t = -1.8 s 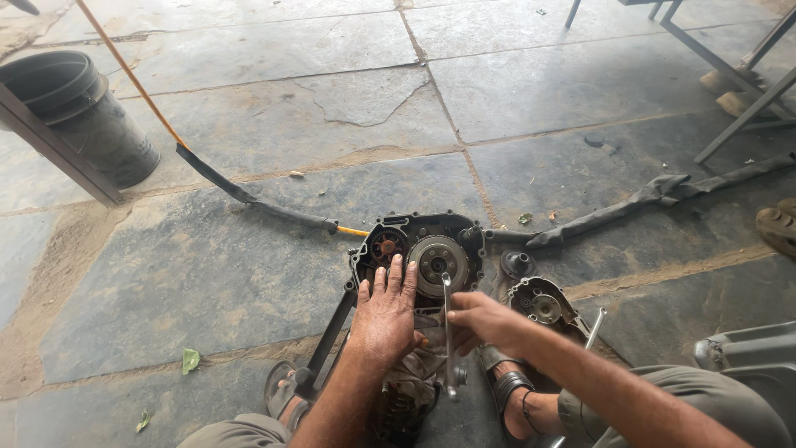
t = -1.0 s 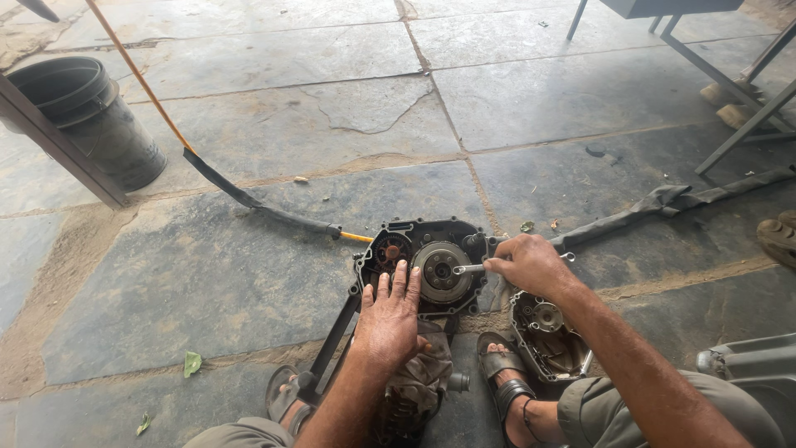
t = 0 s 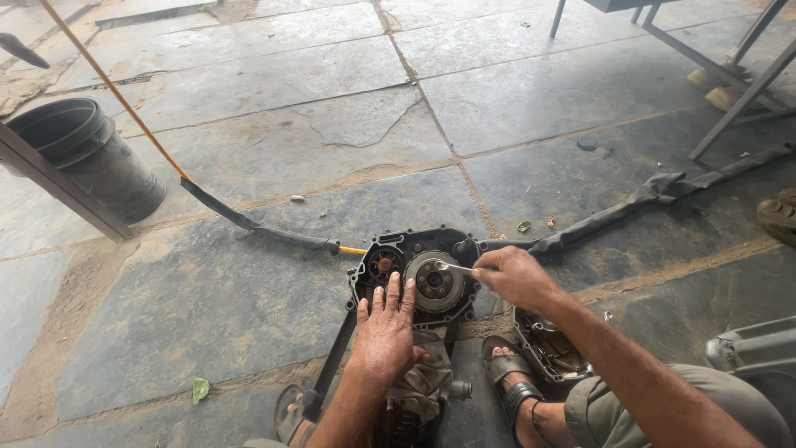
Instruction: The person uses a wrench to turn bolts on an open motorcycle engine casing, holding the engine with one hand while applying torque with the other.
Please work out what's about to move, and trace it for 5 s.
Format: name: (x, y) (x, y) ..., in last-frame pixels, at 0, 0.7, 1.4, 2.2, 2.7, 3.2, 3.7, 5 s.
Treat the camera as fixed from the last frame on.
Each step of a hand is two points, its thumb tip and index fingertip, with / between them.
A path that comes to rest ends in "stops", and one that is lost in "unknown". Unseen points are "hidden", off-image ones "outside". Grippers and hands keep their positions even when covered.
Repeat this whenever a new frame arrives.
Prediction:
silver double-ended ring wrench: (493, 275) (452, 328) (500, 268) (499, 265) (496, 258) (462, 323) (487, 274) (481, 278)
right hand: (474, 272)/(473, 278) (447, 299)/(446, 314) (476, 266)/(482, 270) (476, 265)/(484, 267) (473, 259)/(480, 261) (454, 303)/(452, 306) (466, 270)/(473, 272) (462, 276)/(466, 278)

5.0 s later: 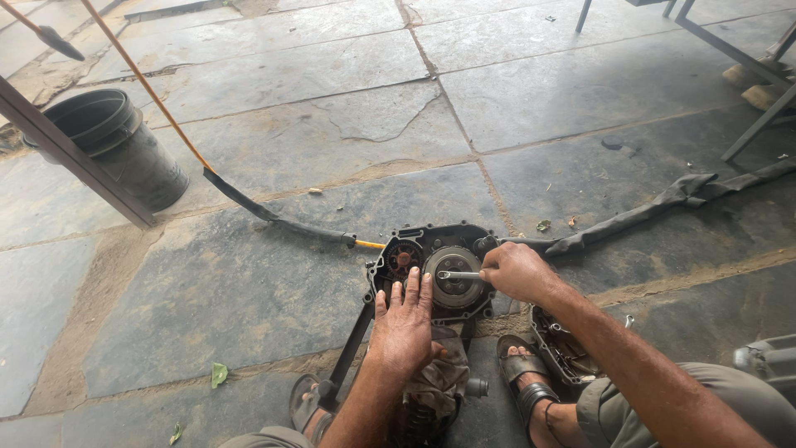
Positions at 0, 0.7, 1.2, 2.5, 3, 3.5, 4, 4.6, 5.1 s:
silver double-ended ring wrench: (500, 276) (510, 288) (503, 310) (492, 334) (533, 277) (513, 309) (520, 279) (521, 261) (495, 303)
left hand: (445, 354)/(424, 277) (446, 353)/(424, 274) (442, 350)/(425, 274) (443, 351)/(427, 273) (445, 353)/(428, 275) (442, 352)/(438, 278) stops
right hand: (481, 274)/(485, 276) (496, 285)/(492, 289) (491, 298)/(493, 308) (486, 321)/(484, 329) (511, 276)/(506, 281) (498, 298)/(502, 309) (498, 276)/(496, 285) (494, 260)/(503, 260) (484, 295)/(479, 298)

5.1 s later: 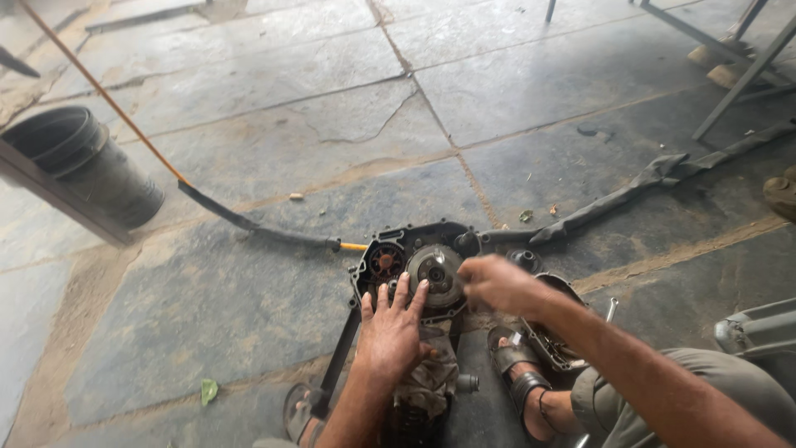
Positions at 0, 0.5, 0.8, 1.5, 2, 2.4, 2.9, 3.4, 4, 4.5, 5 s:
silver double-ended ring wrench: (478, 299) (487, 265) (487, 267) (482, 283) (481, 279) (451, 331) (489, 294) (453, 343) (490, 289) (495, 297) (478, 328)
left hand: (430, 354)/(421, 281) (433, 357)/(424, 284) (435, 359)/(425, 285) (435, 356)/(424, 283) (439, 361)/(430, 291) (438, 360)/(430, 292) (440, 364)/(425, 289) (435, 359)/(434, 286) (447, 357)/(443, 287) (454, 347)/(449, 279) (453, 342)/(447, 275)
right hand: (466, 291)/(461, 294) (467, 261)/(469, 261) (467, 265)/(470, 264) (470, 279)/(467, 278) (468, 278)/(470, 277) (447, 319)/(446, 328) (488, 293)/(484, 294) (449, 332)/(448, 343) (487, 285)/(480, 286) (488, 294)/(479, 300) (465, 306)/(463, 316)

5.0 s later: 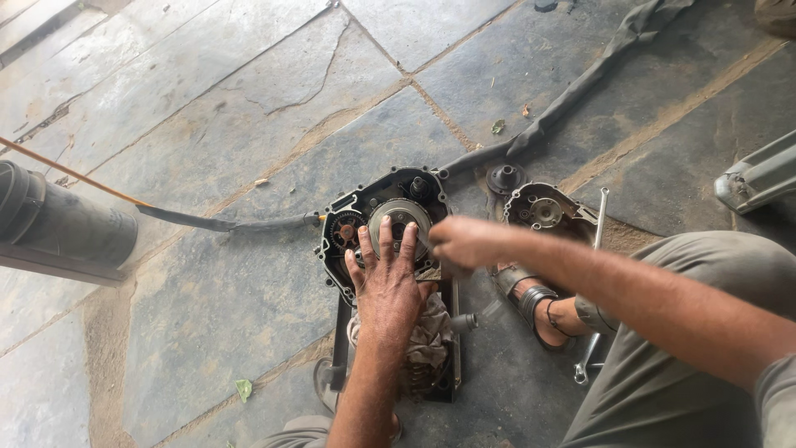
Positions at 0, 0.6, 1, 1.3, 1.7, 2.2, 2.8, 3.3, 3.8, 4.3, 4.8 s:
silver double-ended ring wrench: (455, 270) (456, 191) (447, 257) (451, 198) (450, 197) (432, 268) (447, 241) (457, 242) (457, 251) (462, 229) (453, 207)
left hand: (434, 290)/(409, 226) (435, 278)/(401, 219) (432, 280)/(398, 218) (425, 278)/(388, 219) (430, 278)/(390, 222) (428, 281)/(394, 222) (417, 289)/(384, 234) (423, 297)/(395, 239) (427, 298)/(395, 243) (433, 299)/(402, 239) (442, 297)/(399, 235)
right hand: (435, 253)/(438, 262) (437, 197)/(440, 201) (433, 245)/(433, 248) (432, 206)/(432, 213) (428, 202)/(430, 204) (428, 266)/(418, 262) (433, 240)/(435, 244) (455, 241)/(446, 247) (444, 246)/(440, 250) (451, 236)/(440, 241) (448, 213)/(434, 217)

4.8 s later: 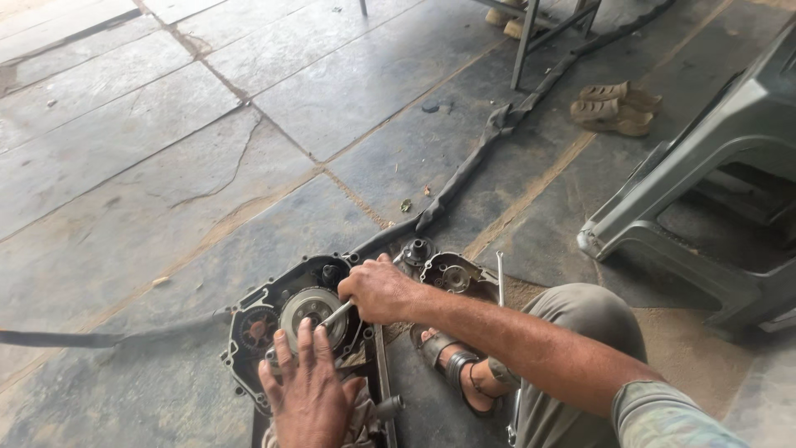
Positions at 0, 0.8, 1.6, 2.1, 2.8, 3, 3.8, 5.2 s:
silver double-ended ring wrench: (367, 292) (363, 376) (373, 282) (361, 349) (364, 323) (347, 382) (362, 295) (368, 299)
left hand: (364, 386)/(316, 326) (355, 382)/(319, 323) (364, 379)/(324, 314) (348, 391)/(299, 328) (345, 385)/(297, 329) (343, 383)/(299, 325) (338, 372)/(296, 313) (354, 392)/(311, 336)
right hand: (362, 299)/(350, 304) (354, 361)/(350, 367) (353, 290)/(355, 295) (335, 348)/(342, 355) (351, 328)/(358, 328) (333, 377)/(340, 369) (364, 290)/(354, 295) (363, 300)/(356, 304)

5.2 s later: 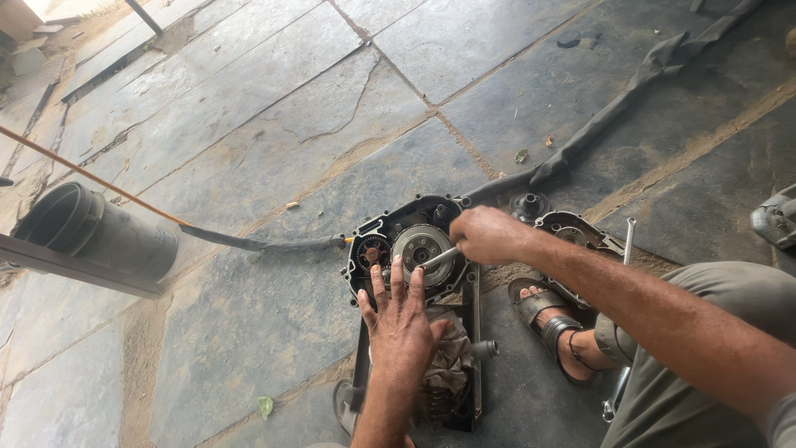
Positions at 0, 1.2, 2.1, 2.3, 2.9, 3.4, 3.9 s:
silver double-ended ring wrench: (473, 243) (474, 220) (477, 226) (479, 246) (485, 233) (464, 310) (477, 236)
left hand: (451, 328)/(415, 270) (454, 306)/(418, 245) (453, 303)/(419, 242) (453, 305)/(417, 243) (463, 320)/(431, 249) (464, 315)/(433, 253) (458, 328)/(429, 267)
right hand: (468, 243)/(460, 246) (460, 223)/(463, 229) (466, 231)/(459, 236) (461, 232)/(463, 239) (468, 241)/(468, 243) (450, 284)/(450, 293) (459, 243)/(458, 250)

